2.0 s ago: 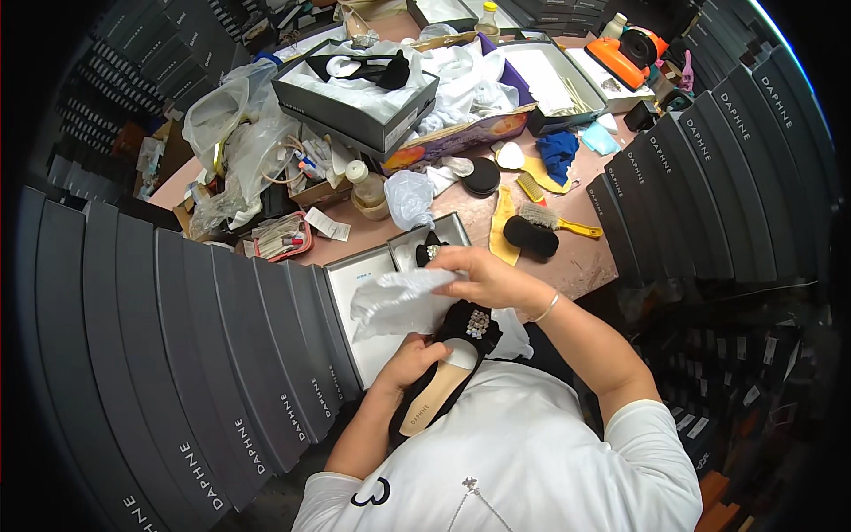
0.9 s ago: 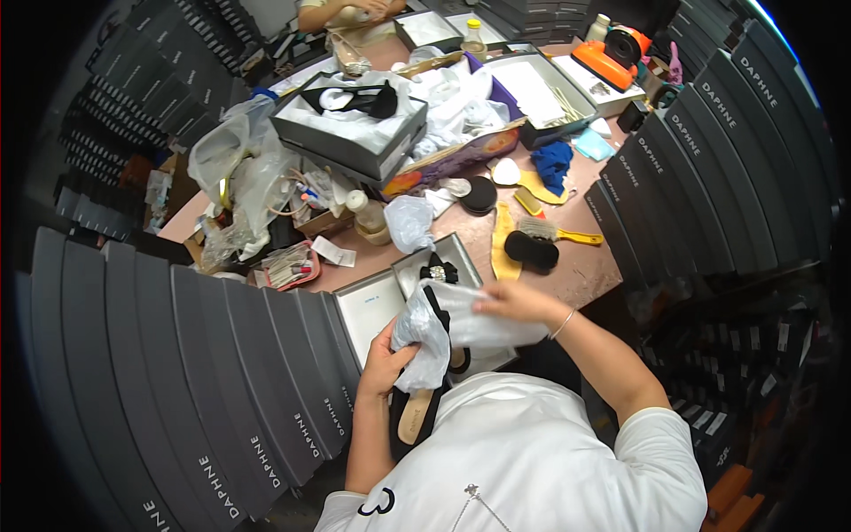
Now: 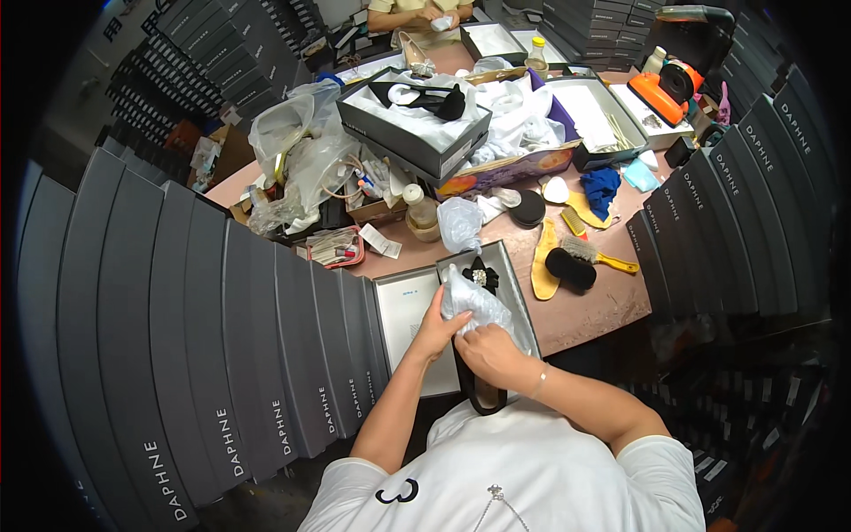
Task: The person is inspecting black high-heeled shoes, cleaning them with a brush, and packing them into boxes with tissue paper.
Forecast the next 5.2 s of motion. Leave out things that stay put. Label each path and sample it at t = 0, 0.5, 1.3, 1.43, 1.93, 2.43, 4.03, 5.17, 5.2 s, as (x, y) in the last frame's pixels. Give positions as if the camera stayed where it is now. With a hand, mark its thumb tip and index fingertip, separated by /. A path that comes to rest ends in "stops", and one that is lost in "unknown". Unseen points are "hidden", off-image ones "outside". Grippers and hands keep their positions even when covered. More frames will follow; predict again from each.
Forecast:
black pointed shoe with jeweled bow: (476, 343) (467, 348) (458, 349) (444, 343) (412, 333) stops
translucent white wrapping sheet: (471, 303) (450, 297) (431, 300) (424, 299) (403, 301) stops
translucent white wrapping sheet: (460, 223) (460, 223) (460, 223) (460, 223) (454, 271) (499, 324) (517, 340) (511, 350) (510, 350)
left hand: (468, 312)/(451, 285) (457, 312)/(439, 280) (439, 318)/(414, 291) (423, 315)/(399, 290) (460, 297)/(407, 267) (440, 312)/(447, 309) (427, 356)/(425, 353) (406, 340)/(417, 347) (409, 342)/(419, 348)
right hand: (469, 349)/(467, 340) (483, 323)/(471, 303) (453, 319)/(447, 289) (451, 318)/(445, 280) (461, 243)/(459, 233) (518, 295)/(518, 286) (608, 304)/(603, 297) (604, 324)/(603, 321) (605, 321)/(604, 319)

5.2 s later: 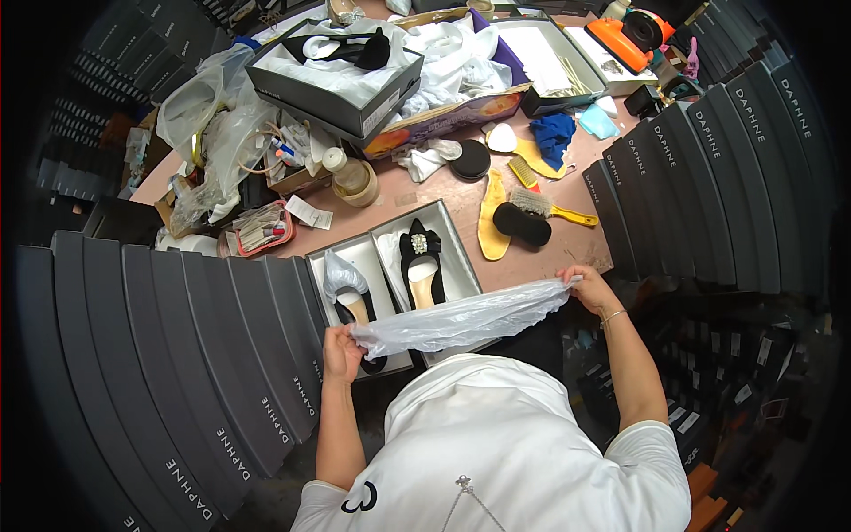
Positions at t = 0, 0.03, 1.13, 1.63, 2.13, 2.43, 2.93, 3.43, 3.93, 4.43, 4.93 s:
translucent white wrapping sheet: (463, 319) (462, 319) (430, 318) (465, 280) (480, 284) (480, 289) (464, 325) (535, 381) (575, 403) (605, 385) (584, 376)
open gray shoebox with tissue and a black shoe: (335, 77) (335, 77) (335, 77) (335, 77) (330, 80) (335, 67) (421, 100) (562, 301) (640, 351) (666, 334) (666, 334)
left hand: (348, 320)/(362, 327) (352, 322)/(364, 327) (359, 291)/(356, 284) (315, 237)/(304, 226) (313, 92)/(300, 118) (300, 78)/(291, 84) (343, 104)/(375, 102) (478, 302)/(485, 288) (642, 339)/(633, 316) (642, 374)/(653, 358) (578, 348)/(579, 341)
right hand: (562, 283)/(561, 280) (564, 280)/(562, 278) (469, 305)/(478, 308) (508, 286)/(512, 291) (520, 299)/(525, 307) (519, 304)/(523, 312) (504, 346)/(507, 350) (545, 377)/(539, 382) (582, 402)/(571, 406) (603, 394)/(596, 395) (587, 387)/(587, 381)

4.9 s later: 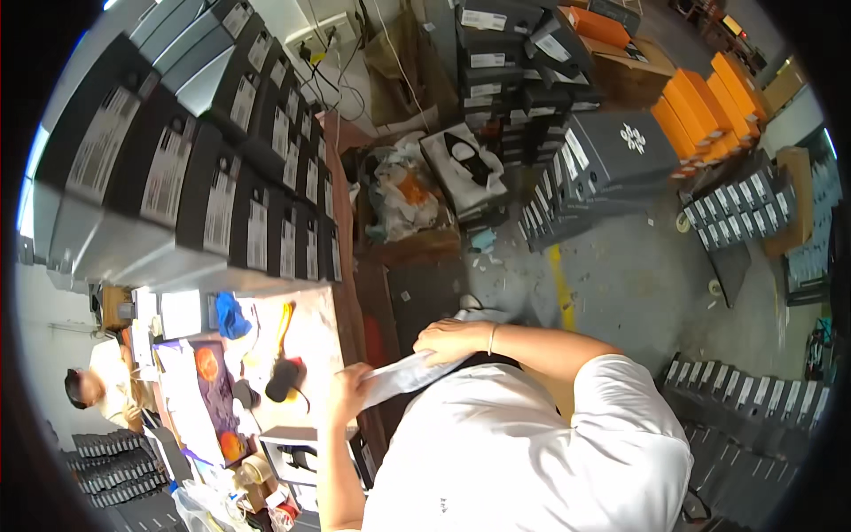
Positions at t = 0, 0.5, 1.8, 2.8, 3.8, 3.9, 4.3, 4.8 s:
black pointed shoe with jeweled bow: (300, 458) (300, 458) (315, 451) (338, 483) (359, 478) (359, 481) (370, 483) (355, 490)
translucent white wrapping sheet: (406, 374) (376, 413) (300, 370) (259, 432) (287, 486) (287, 493) (308, 492) (309, 485)
left hand: (371, 378)/(369, 370) (313, 420)/(310, 415) (340, 442)/(330, 447) (332, 502)/(317, 481) (309, 479)/(320, 470) (309, 483)/(320, 474) (321, 488)/(322, 475) (317, 490)/(313, 475)
right hand: (428, 364)/(430, 355) (448, 383)/(444, 377) (313, 342)/(312, 340) (291, 434)/(283, 431) (308, 476)/(297, 463) (309, 479)/(295, 469) (306, 468)/(308, 462) (311, 454)/(320, 450)

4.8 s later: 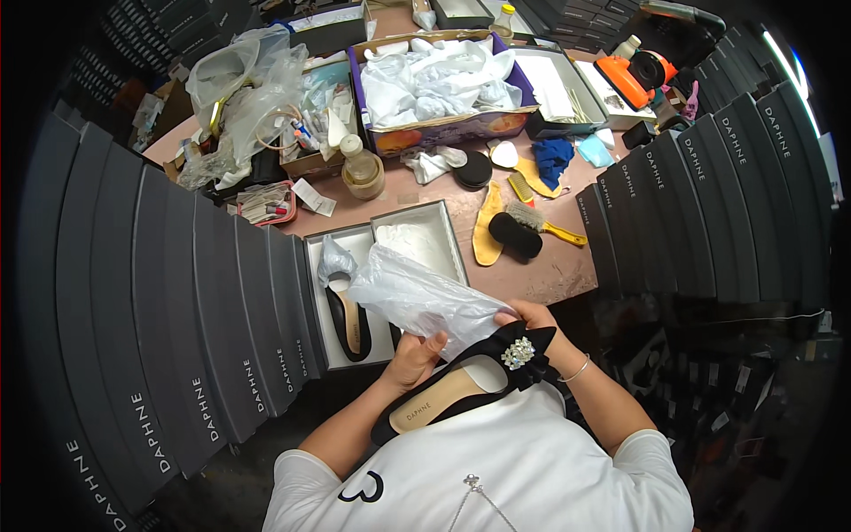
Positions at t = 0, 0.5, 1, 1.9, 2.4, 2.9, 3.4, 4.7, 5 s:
black pointed shoe with jeweled bow: (463, 380) (455, 376) (451, 368) (452, 377) (448, 366) (449, 367) (420, 349) (452, 311) (451, 307)
translucent white wrapping sheet: (423, 299) (418, 300) (415, 304) (418, 303) (427, 308) (416, 296) (441, 311) (459, 261) (454, 271)
left hand: (448, 330)/(449, 310) (449, 352)/(452, 334) (447, 362)/(449, 335) (443, 328)/(447, 324) (447, 358)/(445, 339) (446, 356)/(448, 331) (408, 345)/(422, 291) (435, 280)/(433, 254) (448, 278)/(437, 246)
right hand: (496, 316)/(489, 318) (516, 339)/(507, 333) (524, 294)/(506, 287) (494, 300)/(486, 303) (514, 353)/(504, 344) (472, 319)/(450, 279) (439, 387)/(455, 351) (443, 294)/(447, 287) (448, 330)/(445, 314)

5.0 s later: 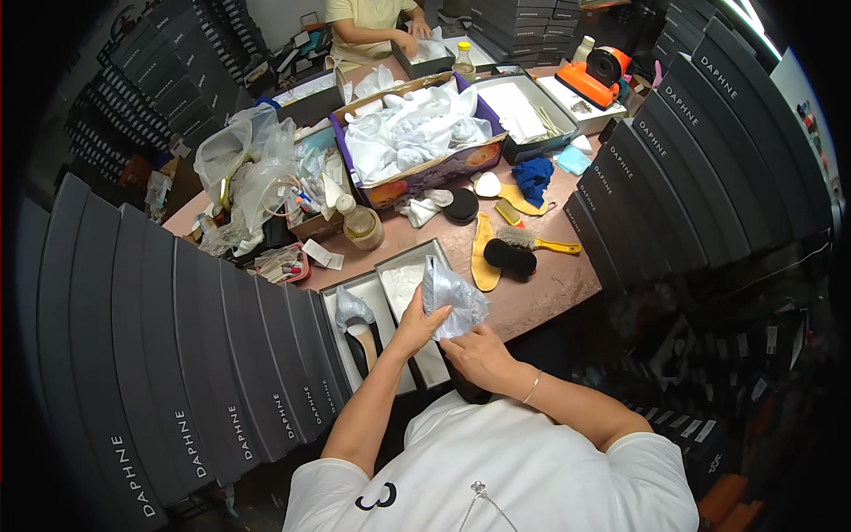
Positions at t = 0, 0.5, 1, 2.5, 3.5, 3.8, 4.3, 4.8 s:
black pointed shoe with jeweled bow: (359, 335) (359, 335) (359, 335) (363, 343) (412, 341) (413, 339) (403, 341) (401, 363)
black pointed shoe with jeweled bow: (456, 332) (448, 333) (440, 337) (433, 320) (464, 314) (463, 310) (454, 312) (426, 293)
translucent white wrapping sheet: (351, 307) (351, 307) (351, 307) (351, 311) (396, 294) (394, 290) (382, 292) (373, 315)
translucent white wrapping sheet: (453, 299) (424, 288) (416, 295) (417, 293) (441, 281) (441, 277) (430, 277) (416, 277)
left hand: (449, 307)/(436, 280) (432, 307)/(418, 282) (423, 309)/(411, 290) (370, 359)/(354, 353) (432, 352)/(440, 357) (435, 352)/(445, 355) (426, 355)/(439, 348) (395, 379)/(420, 364)
right hand: (456, 353)/(450, 339) (444, 311)/(444, 276) (441, 316)/(446, 307) (445, 333)/(453, 297) (467, 333)/(457, 345) (467, 328)/(459, 341) (456, 343)/(447, 345) (486, 277)/(488, 254)

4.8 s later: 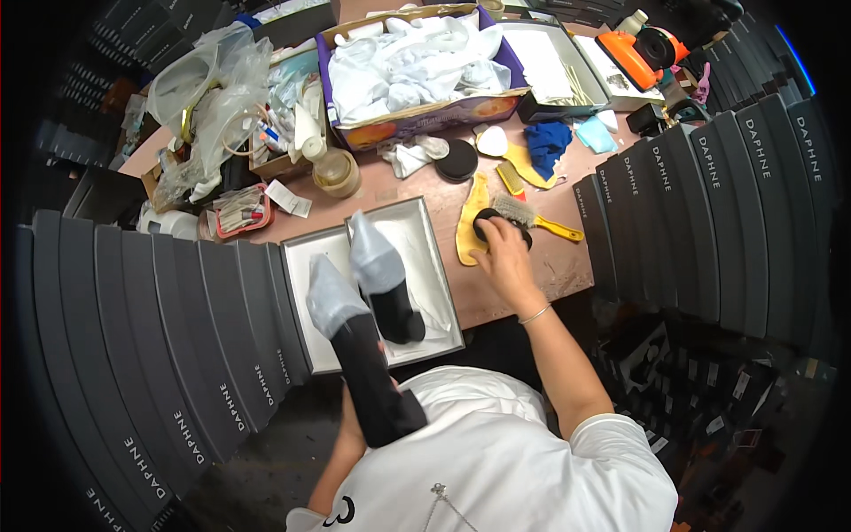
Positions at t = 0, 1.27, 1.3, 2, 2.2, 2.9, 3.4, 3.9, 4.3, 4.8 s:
black pointed shoe with jeweled bow: (362, 352) (322, 286) (321, 286) (342, 272) (408, 266) (508, 290) (371, 361) (374, 288) (337, 284) (299, 323)
translucent white wrapping sheet: (334, 295) (278, 249) (277, 251) (309, 242) (391, 229) (529, 252) (335, 373) (346, 284) (304, 277) (270, 327)
black oval polishing sponge: (503, 229) (401, 324) (407, 306) (475, 213) stops
small yellow brush with white bristles: (511, 180) (511, 180) (511, 180) (511, 180) (511, 180) (511, 180) (511, 180) (506, 187) (456, 234) (374, 378)
left hand: (354, 367)/(384, 348) (338, 280)/(356, 288) (335, 282)/(354, 289) (360, 285)/(365, 269) (420, 298)/(416, 273) (472, 307)/(468, 281) (397, 316)/(423, 311) (376, 274)/(398, 266) (346, 286)/(366, 272) (304, 319)/(313, 306)
right hand: (473, 255)/(480, 229) (405, 344)/(396, 335) (415, 333)/(408, 323) (404, 367)/(370, 302) (439, 347)/(449, 269) (497, 336)/(498, 292) (444, 333)/(408, 299) (509, 203)/(520, 195) (481, 250)/(470, 219) (404, 367)/(388, 364)

